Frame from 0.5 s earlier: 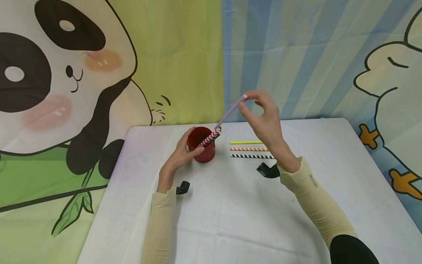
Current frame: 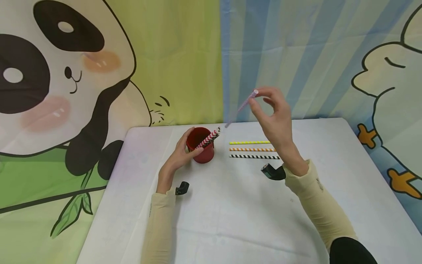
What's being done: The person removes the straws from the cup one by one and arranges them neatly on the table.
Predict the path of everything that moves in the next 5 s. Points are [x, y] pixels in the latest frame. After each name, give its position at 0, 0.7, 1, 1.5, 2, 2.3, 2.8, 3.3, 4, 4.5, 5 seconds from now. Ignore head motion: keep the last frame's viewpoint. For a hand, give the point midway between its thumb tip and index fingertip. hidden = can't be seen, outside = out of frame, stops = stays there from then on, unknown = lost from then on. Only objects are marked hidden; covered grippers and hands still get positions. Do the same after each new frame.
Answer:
lavender straw: [241, 108] [250, 137] [247, 146] [256, 165] [257, 165] [256, 164] [256, 164] stops
right hand: [251, 98] [245, 125] [238, 141] [234, 160] [235, 162] [234, 161] [233, 160] [233, 160] [230, 155] [222, 138] [212, 132]

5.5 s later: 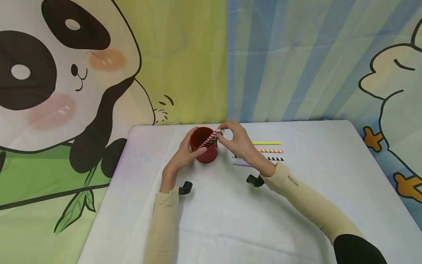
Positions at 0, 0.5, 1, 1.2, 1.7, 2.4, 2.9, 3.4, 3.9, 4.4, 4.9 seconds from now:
pink and white striped straw: [209, 139] [209, 138] [214, 134] [217, 132] [225, 126] [238, 119] [264, 123] [260, 129] [258, 157] [267, 174] [263, 176]
right hand: [216, 133] [217, 131] [223, 125] [226, 122] [238, 115] [255, 110] [267, 107] [256, 123] [246, 152] [240, 169] [236, 171]

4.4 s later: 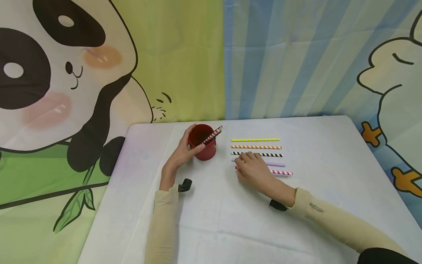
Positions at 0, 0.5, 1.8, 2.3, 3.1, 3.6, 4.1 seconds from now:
right hand: [238, 166] [235, 168] [233, 166] [232, 152] [220, 130] [212, 134] [212, 133]

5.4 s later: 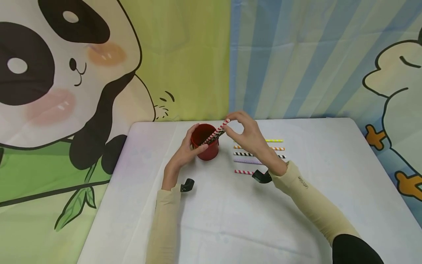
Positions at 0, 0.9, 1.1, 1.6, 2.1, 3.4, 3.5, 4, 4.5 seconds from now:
red and white striped straw: [216, 132] [228, 125] [230, 125] [238, 120] [248, 118] [263, 150] [262, 152] [263, 180] [264, 189]
right hand: [223, 125] [238, 118] [241, 117] [251, 114] [264, 113] [251, 143] [249, 148] [242, 172] [239, 187]

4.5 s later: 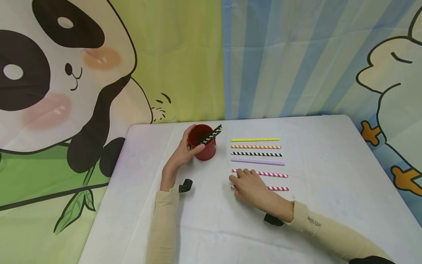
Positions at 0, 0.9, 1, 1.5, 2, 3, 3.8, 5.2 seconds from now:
right hand: [236, 185] [236, 184] [236, 183] [237, 184] [235, 183] [221, 151] [211, 139] [216, 135]

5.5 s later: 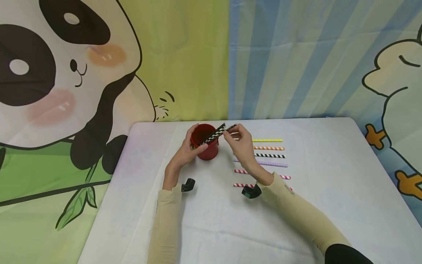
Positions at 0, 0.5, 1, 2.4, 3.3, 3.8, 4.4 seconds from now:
thin black patterned straw: [221, 133] [230, 132] [240, 128] [272, 132] [286, 133] [294, 135] [307, 138]
right hand: [224, 133] [233, 130] [245, 127] [267, 126] [277, 132] [283, 134] [295, 137]

